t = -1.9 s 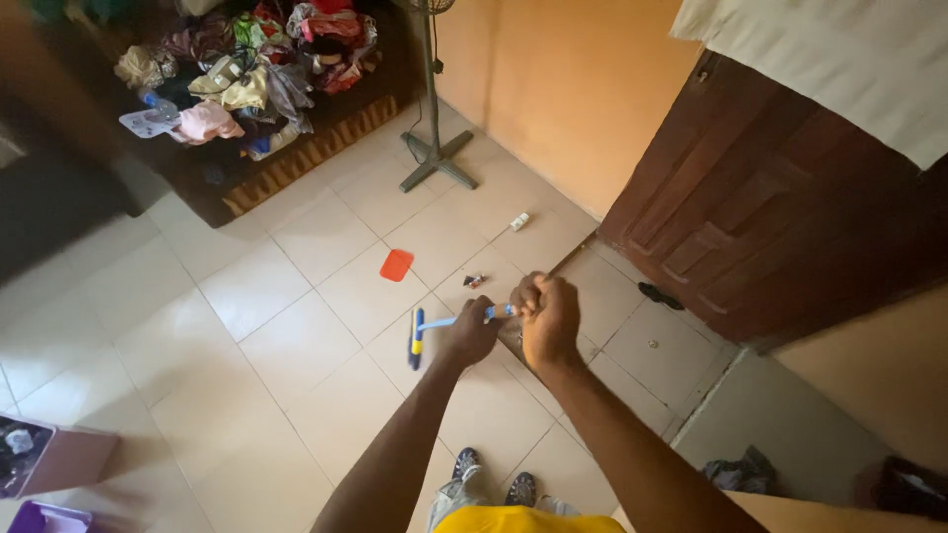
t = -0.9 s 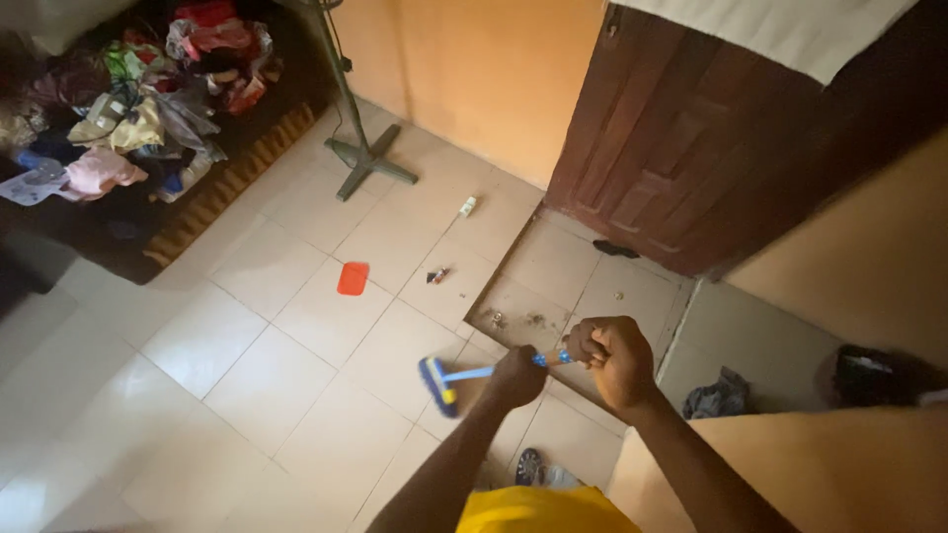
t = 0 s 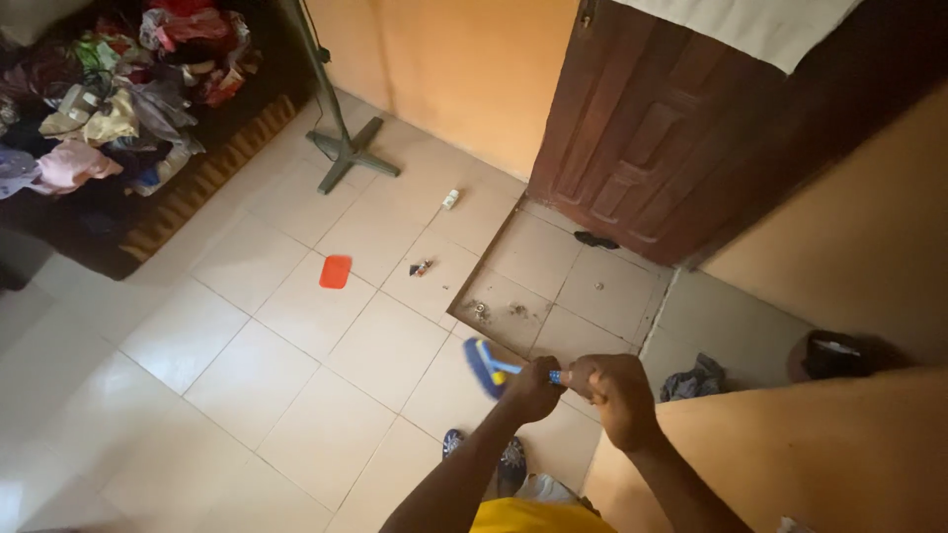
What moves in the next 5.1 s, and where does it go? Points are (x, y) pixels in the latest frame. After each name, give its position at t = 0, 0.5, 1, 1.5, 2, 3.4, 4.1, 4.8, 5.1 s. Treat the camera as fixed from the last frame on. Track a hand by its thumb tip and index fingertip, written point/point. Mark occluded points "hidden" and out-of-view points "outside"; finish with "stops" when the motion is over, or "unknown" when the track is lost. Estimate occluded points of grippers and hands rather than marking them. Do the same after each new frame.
blue and yellow broom: (507, 369) (481, 366) (525, 374) (429, 466) (517, 423) (397, 499) (397, 481) outside (418, 497)
left hand: (564, 382)/(554, 379) (555, 371)/(546, 367) (573, 386)/(572, 389) (504, 446)/(498, 443) (558, 454)/(549, 433) (478, 460)/(472, 462) (465, 455)/(461, 445) (397, 518)/(390, 524) (466, 444)/(459, 442)
right hand: (592, 371)/(602, 396) (648, 361)/(650, 384) (622, 405)/(625, 419) (610, 445)/(611, 469) (539, 526)/(557, 530) (543, 484)/(556, 499) outside outside (465, 499)/(485, 502)

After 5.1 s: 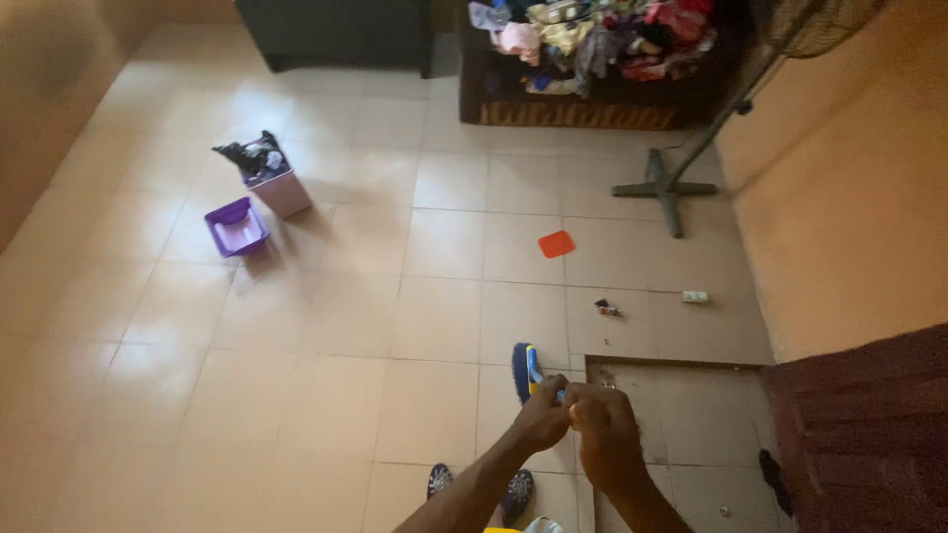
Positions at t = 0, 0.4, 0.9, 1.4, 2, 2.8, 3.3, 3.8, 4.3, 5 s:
blue and yellow broom: (533, 378) (515, 335) (552, 325) (536, 247) (607, 241) (602, 250) (604, 216) (633, 244) (608, 166) (560, 141)
red plastic lid: (555, 244) (555, 244) (555, 244) (555, 244) (555, 244) (555, 244) (555, 244) (555, 244) (555, 244) (570, 148)
small dark bottle with a label: (610, 311) (610, 311) (610, 311) (610, 311) (637, 290) (650, 299) stops
small dark scrap: (601, 303) (601, 303) (601, 303) (601, 303) (603, 260) (612, 211) (612, 211) (639, 227) (669, 227) (669, 227)
left hand: (580, 399)/(572, 394) (579, 371)/(565, 366) (599, 363)/(590, 360) (579, 293)/(573, 290) (635, 293)/(629, 290) (623, 307)/(624, 300) (639, 285)/(633, 283) (642, 291)/(647, 290) (636, 230)/(633, 229) (587, 194)/(580, 194)
right hand: (579, 407)/(583, 426) (633, 376)/(634, 395) (636, 366)/(630, 385) (633, 276)/(627, 293) (648, 259)/(641, 269) (650, 291)/(647, 309) (712, 271)/(699, 287) (671, 276)/(666, 290) (714, 172)/(707, 196) (604, 125)/(596, 140)

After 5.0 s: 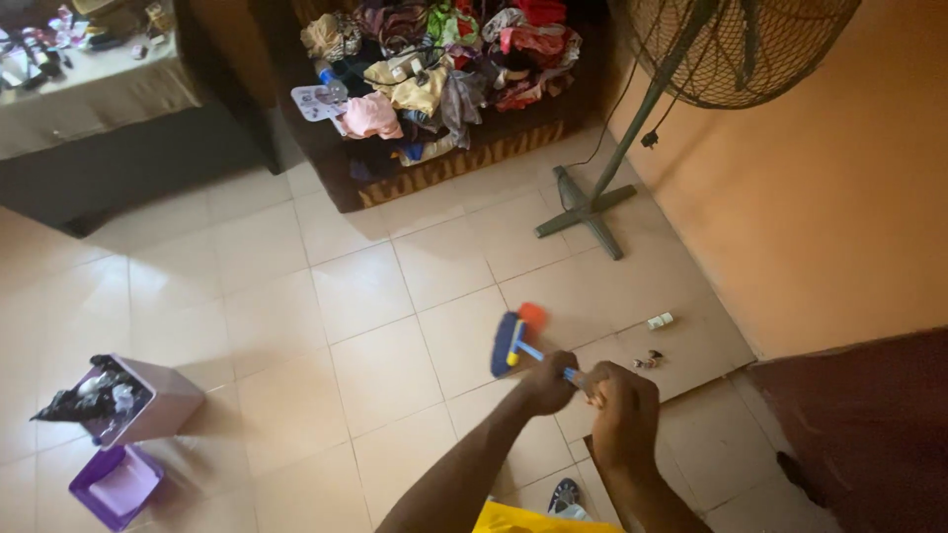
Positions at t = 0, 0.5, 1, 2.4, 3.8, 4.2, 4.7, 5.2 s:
blue and yellow broom: (530, 351) (509, 310) (600, 341) (585, 361) (642, 395) (577, 374) (419, 286) (472, 305)
red plastic lid: (532, 317) (583, 329) (625, 329) (671, 369) stops
left hand: (582, 379)/(573, 378) (562, 349)/(556, 346) (627, 406)/(628, 391) (639, 433)/(634, 426) (653, 443)/(656, 433) (630, 432)/(625, 421) (469, 318)/(473, 309) (525, 346)/(528, 343)
right hand: (607, 376)/(605, 402) (618, 350)/(615, 371) (616, 378)/(618, 401) (777, 483)/(768, 507) (672, 469)/(676, 486) (659, 472)/(673, 486) (507, 317)/(506, 331) (531, 326)/(532, 325)

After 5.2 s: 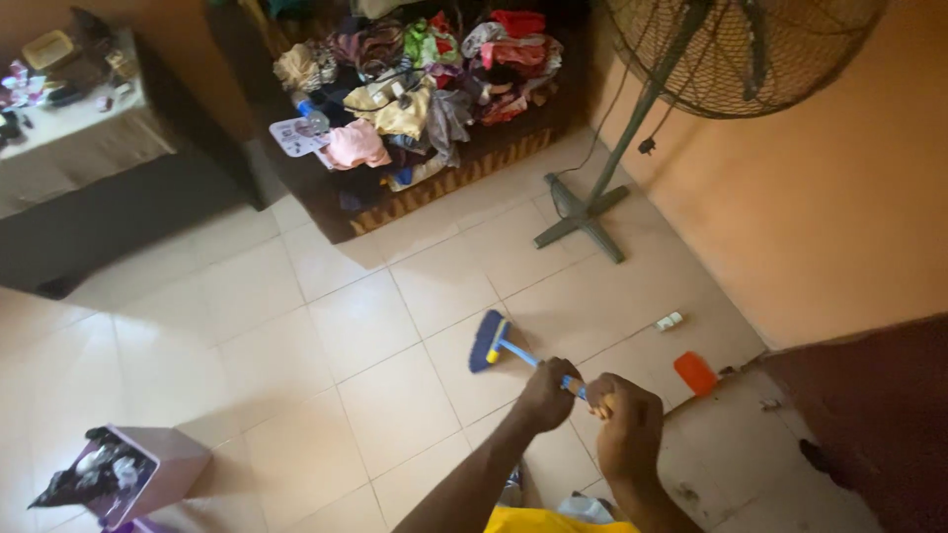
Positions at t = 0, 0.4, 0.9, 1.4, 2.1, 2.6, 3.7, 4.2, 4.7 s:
blue and yellow broom: (521, 355) (550, 335) (521, 301) (627, 311) (529, 261) (473, 199) (418, 171) (356, 191) (302, 171)
left hand: (574, 386)/(576, 382) (589, 383)/(596, 373) (559, 344)/(569, 340) (648, 365)/(655, 360) (572, 312)/(570, 311) (514, 248)/(524, 246) (458, 231)/(463, 224) (401, 244)/(400, 241) (361, 218)/(364, 218)
right hand: (612, 393)/(607, 386) (640, 413)/(645, 423) (606, 341)/(599, 356) (673, 351)/(677, 362) (602, 283)/(605, 301) (505, 200)/(505, 212) (444, 196)/(439, 202) (370, 203)/(370, 216) (349, 172)/(360, 188)

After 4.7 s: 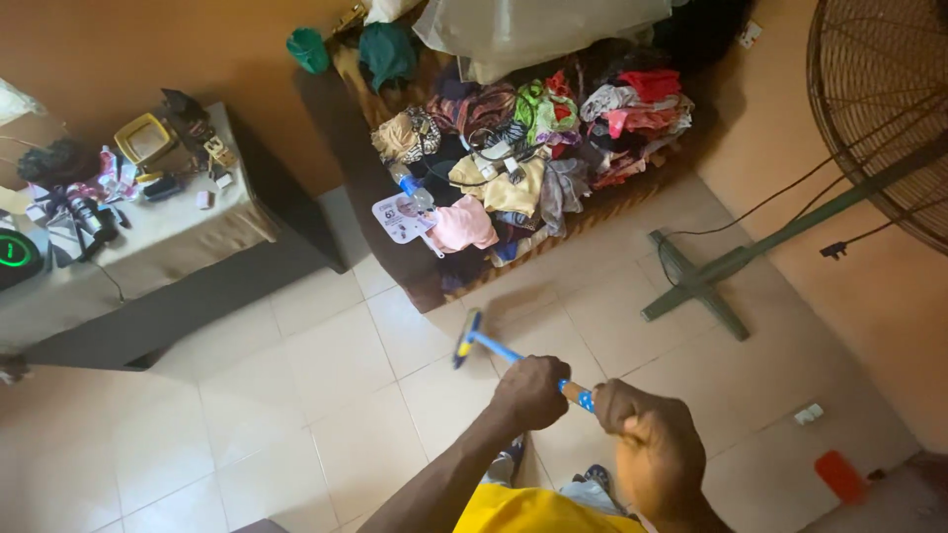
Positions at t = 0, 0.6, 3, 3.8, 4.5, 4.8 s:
blue and yellow broom: (501, 349) (475, 343) (542, 354) (599, 449) (603, 428) (594, 429)
left hand: (561, 396)/(560, 392) (528, 392)/(528, 388) (590, 408)/(594, 401) (629, 406)/(624, 392) (634, 375)/(624, 353) (634, 366)/(622, 357)
right hand: (636, 420)/(643, 435) (582, 411)/(582, 429) unknown

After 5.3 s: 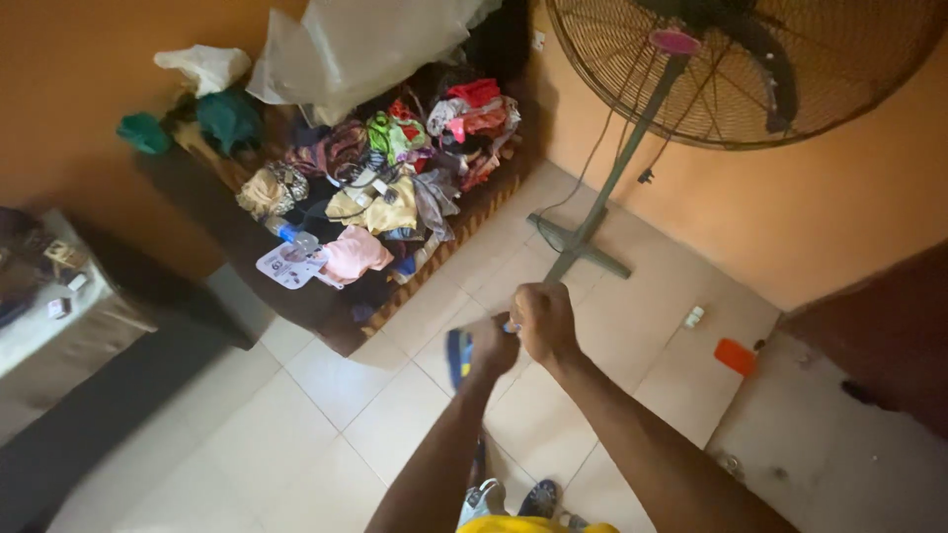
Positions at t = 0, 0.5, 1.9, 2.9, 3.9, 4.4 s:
blue and yellow broom: (467, 349) (510, 321) (485, 376) (496, 483) (639, 442) (644, 392)
left hand: (515, 331)/(517, 317) (505, 329)/(511, 317) (472, 382)/(483, 368) (490, 469)/(494, 463) (616, 448)/(617, 441) (657, 417)/(650, 406)
right hand: (522, 293)/(529, 319) (536, 298)/(534, 325) (522, 355)/(532, 382) (529, 498)/outside (699, 477)/(690, 502) (715, 408)/(721, 439)

